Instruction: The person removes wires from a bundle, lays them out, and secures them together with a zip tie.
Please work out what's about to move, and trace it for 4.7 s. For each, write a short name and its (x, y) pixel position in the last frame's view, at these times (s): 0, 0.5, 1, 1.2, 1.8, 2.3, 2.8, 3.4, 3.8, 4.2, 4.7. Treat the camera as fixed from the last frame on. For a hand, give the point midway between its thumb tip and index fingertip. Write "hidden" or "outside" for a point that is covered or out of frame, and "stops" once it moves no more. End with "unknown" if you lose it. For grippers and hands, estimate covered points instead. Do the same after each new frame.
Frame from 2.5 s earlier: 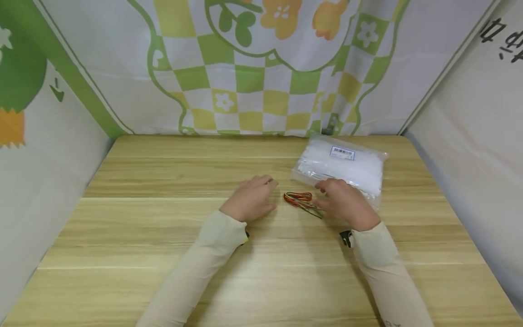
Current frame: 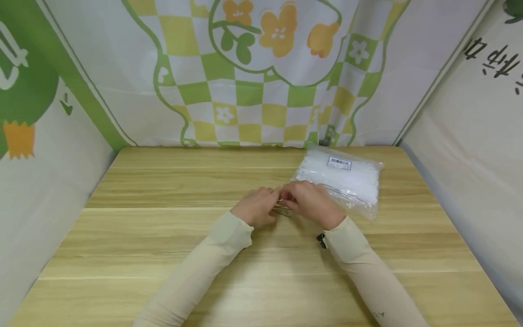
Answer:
bundle of multicolored wires: (279, 206) (267, 204) (257, 203) (252, 204) (252, 207) (253, 209) (249, 210) (232, 210) (235, 209) (232, 209) (222, 211)
thin dark wire: hidden hidden hidden hidden hidden hidden (260, 212) (261, 204) (258, 202) (263, 200) (266, 203)
left hand: (272, 204) (259, 206) (250, 208) (247, 208) (244, 209) (251, 211) (247, 214) (228, 215) (229, 215) (228, 215) (222, 217)
right hand: (276, 203) (267, 201) (263, 204) (261, 204) (256, 206) (250, 211) (260, 207) (276, 202) (269, 203) (284, 194) (303, 192)

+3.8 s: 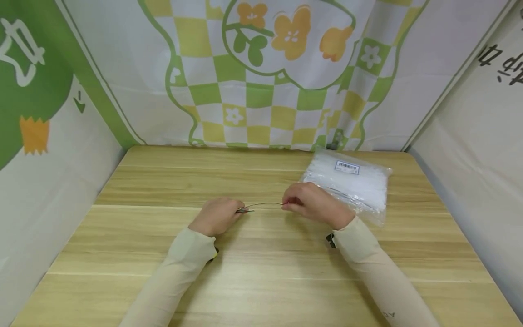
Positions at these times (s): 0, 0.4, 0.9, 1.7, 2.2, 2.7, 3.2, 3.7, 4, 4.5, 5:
bundle of multicolored wires: (242, 210) (240, 210) (230, 212) (202, 215) (214, 205) (222, 192) (225, 189) (210, 194) (202, 199) (196, 198) (195, 202)
thin dark wire: (266, 203) (271, 202) (274, 205) (272, 207) (271, 213) (269, 203) (272, 203) (269, 199) (264, 201) (259, 201) (257, 201)
left hand: (236, 216) (235, 216) (229, 218) (199, 220) (210, 210) (221, 197) (222, 197) (207, 201) (201, 204) (194, 204) (191, 208)
right hand: (277, 206) (291, 196) (310, 195) (324, 200) (314, 205) (311, 208) (314, 206) (317, 201) (313, 200) (307, 203) (303, 203)

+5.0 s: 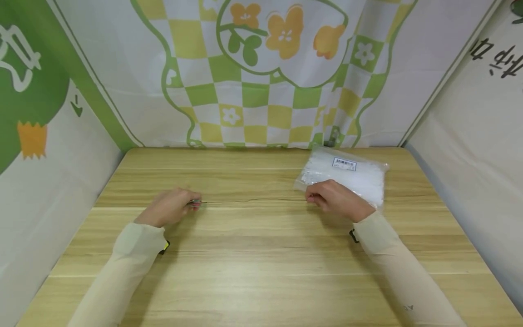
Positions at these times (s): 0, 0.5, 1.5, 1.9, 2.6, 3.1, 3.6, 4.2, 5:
bundle of multicolored wires: (194, 203) (198, 208) (204, 205) (217, 205) (239, 201) (250, 205) (261, 208) stops
thin dark wire: (255, 200) (255, 204) (257, 213) stops
left hand: (190, 208) (193, 212) (198, 210) (211, 208) (233, 205) (242, 208) (250, 209) (259, 214) (254, 216)
right hand: (301, 200) (301, 203) (301, 206) (295, 205) (281, 207) (273, 208) (264, 210) stops

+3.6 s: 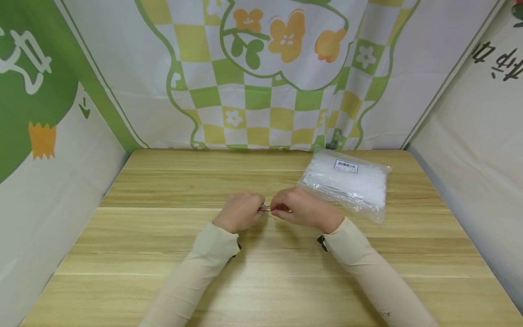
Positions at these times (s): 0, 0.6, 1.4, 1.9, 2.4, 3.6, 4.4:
bundle of multicolored wires: (262, 209) (265, 213) (264, 212) (249, 214) (246, 215) (243, 209) (246, 206)
thin dark wire: hidden hidden hidden (273, 208) (277, 206) (270, 208) (266, 218)
left hand: (252, 210) (260, 215) (256, 217) (244, 218) (245, 216) (232, 213) (233, 207)
right hand: (266, 211) (263, 213) (267, 210) (291, 202) (300, 199) (293, 207) (278, 224)

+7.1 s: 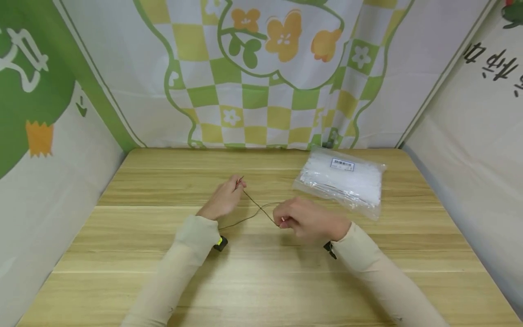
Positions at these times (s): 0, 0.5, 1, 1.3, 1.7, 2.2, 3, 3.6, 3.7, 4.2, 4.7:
bundle of multicolored wires: (238, 184) (232, 198) (240, 201) (242, 204) (240, 211) (241, 212) (235, 205) (237, 196) (237, 196) (235, 198) (238, 208)
thin dark wire: (259, 207) (271, 206) (272, 212) (274, 207) (275, 204) (277, 203) (275, 204) (272, 204) (272, 204) (272, 204) (279, 208)
left hand: (238, 185) (238, 200) (242, 204) (241, 208) (237, 215) (234, 215) (239, 208) (236, 199) (236, 197) (234, 201) (244, 213)
right hand: (280, 220) (293, 205) (287, 214) (294, 207) (299, 199) (302, 196) (304, 203) (301, 208) (300, 209) (303, 206) (309, 204)

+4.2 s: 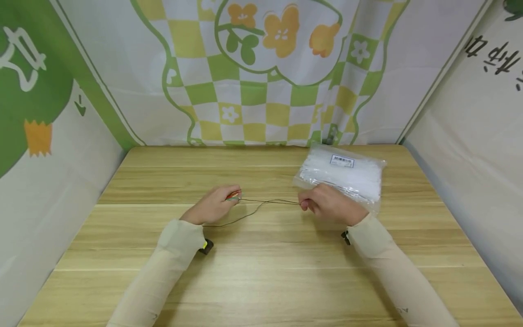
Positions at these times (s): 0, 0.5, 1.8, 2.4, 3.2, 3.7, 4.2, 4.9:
bundle of multicolored wires: (234, 195) (237, 205) (209, 204) (199, 197) (202, 210) (197, 213) stops
thin dark wire: (271, 202) (278, 205) (268, 201) (263, 199) (263, 201) (262, 203) (258, 202) (251, 208)
left hand: (234, 199) (243, 211) (215, 210) (206, 203) (200, 211) (196, 209) (193, 214) (193, 215)
right hand: (302, 203) (308, 201) (313, 198) (312, 197) (317, 198) (314, 200) (308, 199) (305, 201)

